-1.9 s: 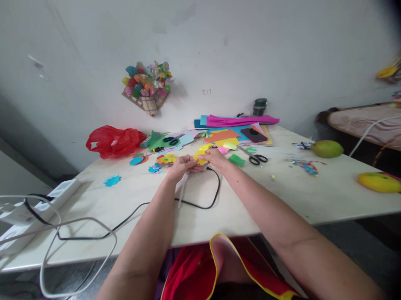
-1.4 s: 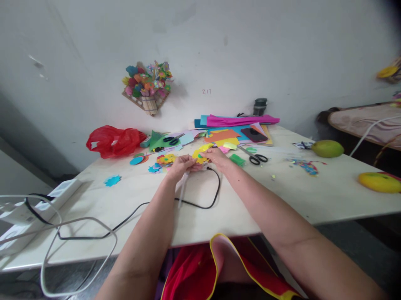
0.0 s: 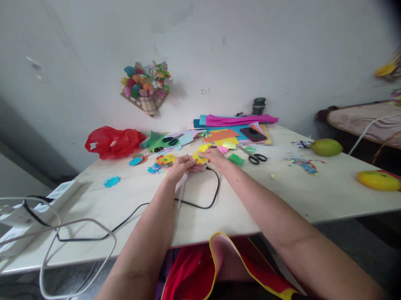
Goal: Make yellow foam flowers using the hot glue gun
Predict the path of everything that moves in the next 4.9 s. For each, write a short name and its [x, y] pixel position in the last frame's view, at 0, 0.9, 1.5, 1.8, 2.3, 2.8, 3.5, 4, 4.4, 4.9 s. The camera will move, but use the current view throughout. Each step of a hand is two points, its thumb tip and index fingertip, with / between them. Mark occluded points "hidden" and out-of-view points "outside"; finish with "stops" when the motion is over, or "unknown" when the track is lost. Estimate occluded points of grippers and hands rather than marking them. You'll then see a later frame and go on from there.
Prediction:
yellow foam flower with green center: [199, 157] [197, 155] [197, 155] [198, 155] [198, 156] [198, 154] [199, 154] [200, 156] [198, 156] [181, 148]
left hand: [197, 160]/[194, 164] [194, 156]/[193, 159] [194, 156]/[193, 160] [195, 157]/[194, 161] [195, 157]/[194, 161] [194, 157]/[193, 160] [195, 158]/[194, 161] [196, 159]/[195, 162] [194, 158]/[193, 160] [179, 152]/[178, 153]

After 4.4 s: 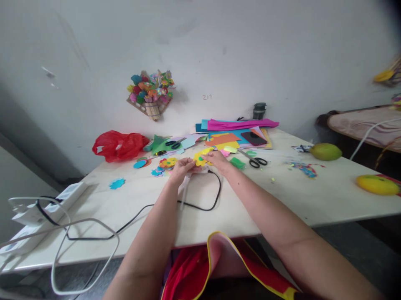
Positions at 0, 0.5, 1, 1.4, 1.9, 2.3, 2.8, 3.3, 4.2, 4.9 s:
yellow foam flower with green center: [200, 159] [184, 152] [174, 158] [167, 162] stops
small clear bag of green pieces: [238, 163] [238, 163] [238, 163] [238, 163] [238, 163] [238, 163] [238, 163] [238, 163] [218, 159] [206, 162]
left hand: [196, 161]/[195, 163] [182, 155]/[181, 156] unknown
right hand: [200, 155]/[206, 160] [206, 152]/[207, 157] [210, 151]/[209, 156] [210, 152]/[209, 157] [212, 151]/[212, 154] [216, 155]/[214, 156] [212, 164]/[213, 163] [229, 158]/[233, 154] [212, 154]/[213, 155] [205, 155]/[206, 158]

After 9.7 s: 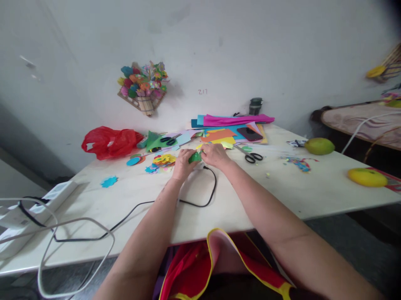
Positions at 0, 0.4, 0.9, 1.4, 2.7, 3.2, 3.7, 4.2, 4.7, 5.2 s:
small clear bag of green pieces: [195, 157] [193, 156] [194, 156] [197, 158] [201, 156] [202, 154] [227, 153] hidden hidden hidden
left hand: [199, 160]/[198, 152] [198, 160]/[195, 151] [199, 161]/[194, 148] [201, 162]/[201, 150] [204, 160]/[201, 154] [201, 156]/[202, 152] [195, 153]/[193, 151] [193, 154]/[191, 151] [193, 155]/[191, 152] [194, 157]/[193, 154]
right hand: [203, 152]/[202, 151] [209, 146]/[206, 143] [202, 145]/[204, 148] [201, 152]/[206, 154] [210, 153]/[203, 151] [207, 151]/[206, 150] [233, 148]/[234, 148] [213, 143]/[214, 149] [211, 146]/[210, 151] [215, 142]/[213, 147]

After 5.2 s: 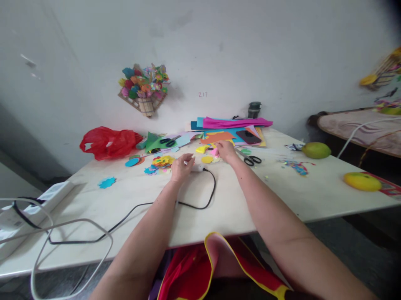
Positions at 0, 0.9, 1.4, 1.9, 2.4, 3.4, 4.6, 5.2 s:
right hand: [215, 145]/[213, 149] [207, 152]/[207, 158] [205, 151]/[209, 159] [207, 150]/[209, 156] [207, 149]/[208, 155] [208, 149]/[207, 154] [205, 150]/[209, 156] [207, 151]/[209, 158]

